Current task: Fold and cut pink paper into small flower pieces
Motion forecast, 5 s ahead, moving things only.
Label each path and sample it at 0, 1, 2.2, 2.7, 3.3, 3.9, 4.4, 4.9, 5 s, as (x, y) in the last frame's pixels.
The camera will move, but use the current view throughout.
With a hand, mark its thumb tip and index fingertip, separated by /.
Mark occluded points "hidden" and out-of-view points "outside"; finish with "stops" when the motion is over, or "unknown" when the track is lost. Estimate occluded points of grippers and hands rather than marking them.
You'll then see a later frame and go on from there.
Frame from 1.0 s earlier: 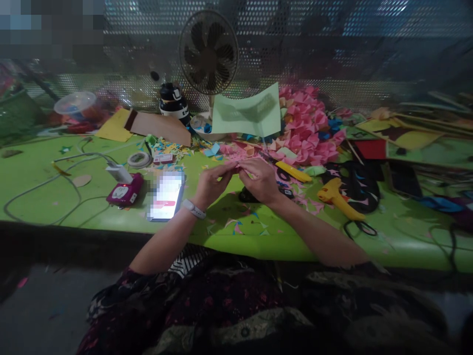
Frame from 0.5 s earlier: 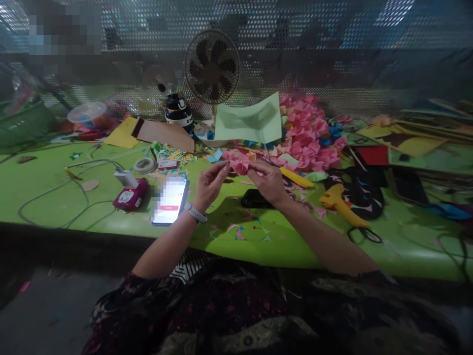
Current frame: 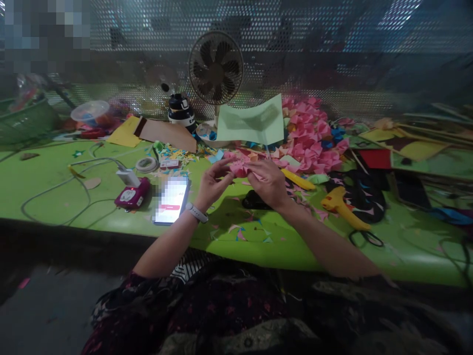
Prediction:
left hand: (236, 172)/(236, 161) (235, 168)/(235, 169) (236, 171)/(236, 170) (237, 172)/(237, 171) (238, 176)/(241, 171) (240, 180)/(240, 179) (238, 177)/(236, 183) stops
right hand: (247, 172)/(240, 168) (252, 164)/(246, 160) (254, 164)/(251, 165) (252, 166)/(249, 166) (249, 174)/(242, 171) (248, 176)/(242, 178) (244, 180)/(240, 181) stops

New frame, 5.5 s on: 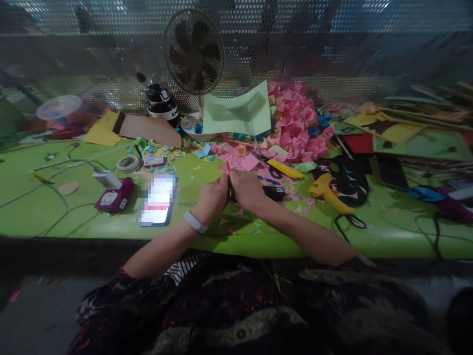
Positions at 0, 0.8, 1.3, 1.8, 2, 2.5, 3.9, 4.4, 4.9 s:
folded pink paper piece: (226, 170) (225, 163) (226, 165) (228, 166) (228, 167) (226, 169) (207, 164) (210, 162) (212, 162)
left hand: (225, 186)/(227, 186) (225, 167)/(223, 169) (223, 168)/(221, 167) (223, 169)/(222, 165) (223, 171)/(224, 167) (223, 172)/(223, 177) (204, 167)/(199, 159) (211, 163)/(210, 161) (218, 172)/(217, 168)
right hand: (234, 181)/(227, 180) (236, 171)/(232, 172) (233, 169)/(230, 169) (229, 168)/(230, 164) (234, 168)/(226, 167) (229, 174)/(223, 176) (236, 170)/(235, 167) (243, 177)/(242, 178) (240, 178)/(240, 175)

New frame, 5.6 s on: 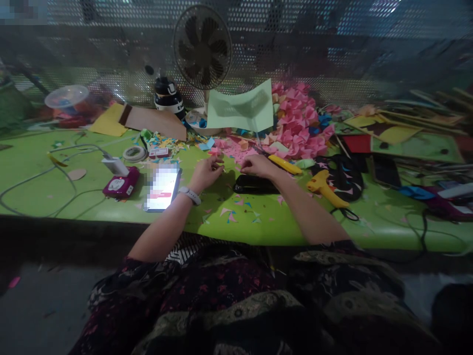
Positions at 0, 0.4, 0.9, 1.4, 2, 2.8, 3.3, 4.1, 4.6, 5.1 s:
folded pink paper piece: (217, 155) (217, 155) (216, 155) (216, 155) (219, 156) (230, 156) (230, 155) (230, 156) (231, 156) (226, 156)
left hand: (224, 167)/(223, 164) (226, 170)/(226, 166) (225, 170)/(226, 167) (226, 170)/(227, 166) (227, 171)/(228, 167) (233, 160)/(231, 163) (233, 159)/(232, 160) (234, 167)/(232, 169) (235, 168)/(235, 167) (227, 159)/(227, 162)
right hand: (242, 171)/(242, 170) (241, 171)/(240, 171) (243, 172)/(241, 172) (241, 166)/(239, 167) (244, 170)/(244, 172) (233, 162)/(237, 169) (236, 156)/(234, 162) (234, 159)/(233, 163) (234, 160)/(234, 164) (273, 163)/(273, 166)

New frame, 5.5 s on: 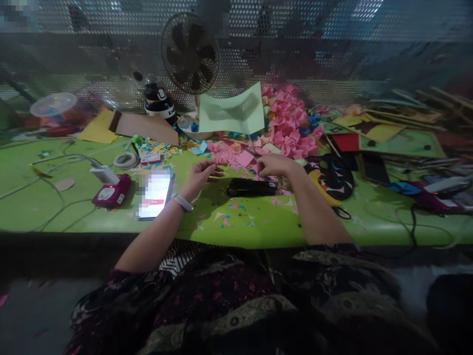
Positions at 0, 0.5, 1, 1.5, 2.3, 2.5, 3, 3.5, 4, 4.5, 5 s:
small dark snips: (261, 174) (237, 163) (234, 165) (237, 165) (232, 164) stops
left hand: (219, 163)/(219, 166) (217, 161)/(218, 163) (220, 165)/(220, 162) (222, 166)/(223, 164) (214, 155)/(213, 162) (211, 154)/(209, 162) (213, 156)/(213, 156) (215, 158)/(215, 156) (212, 156)/(212, 155) (214, 157)/(209, 159) (211, 156)/(208, 162)
right hand: (263, 175)/(260, 173) (240, 168)/(234, 164) (239, 171)/(232, 169) (239, 171)/(233, 169) (225, 171)/(223, 164) (223, 169)/(220, 167) (225, 165)/(221, 166) (226, 167)/(223, 170) (221, 169)/(219, 159) (222, 165)/(218, 164) (221, 166)/(218, 163)

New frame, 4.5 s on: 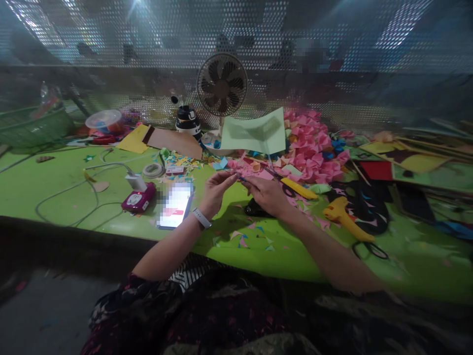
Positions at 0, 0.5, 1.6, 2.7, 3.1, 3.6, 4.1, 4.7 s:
folded pink paper piece: (237, 176) (237, 175) (237, 175) (220, 169) (236, 178) (243, 186) (238, 181) (230, 187)
small dark snips: (248, 182) (250, 183) (248, 183) (248, 181) (268, 174) (260, 182) (256, 184) (242, 195)
left hand: (237, 175)/(231, 177) (235, 174)/(230, 179) (236, 175)/(231, 179) (219, 164)/(216, 167) (238, 177)/(237, 180) (242, 181)/(242, 186) (234, 170)/(238, 178) (230, 165)/(244, 177)
right hand: (243, 184)/(238, 181) (243, 184)/(239, 181) (242, 185)/(237, 181) (245, 183)/(247, 188) (259, 172)/(265, 176) (247, 189)/(249, 190) (242, 188)/(245, 190) (236, 198)/(230, 196)

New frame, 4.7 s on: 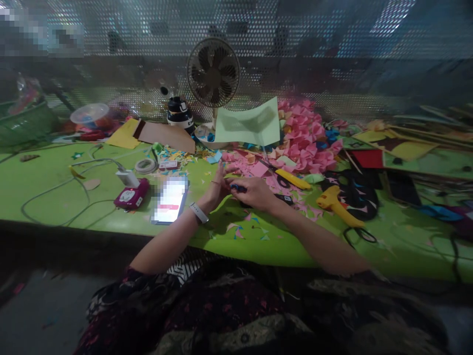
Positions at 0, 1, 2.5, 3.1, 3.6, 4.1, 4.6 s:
folded pink paper piece: (225, 179) (236, 172) (230, 171) stops
small dark snips: (237, 187) (256, 168) (245, 176) stops
left hand: (223, 157)/(239, 169) (238, 172)/(237, 173) (232, 167)/(229, 176) stops
right hand: (231, 191)/(225, 189) (247, 164)/(251, 176) (236, 177)/(233, 173) (238, 174)/(232, 173) (235, 177)/(232, 169) stops

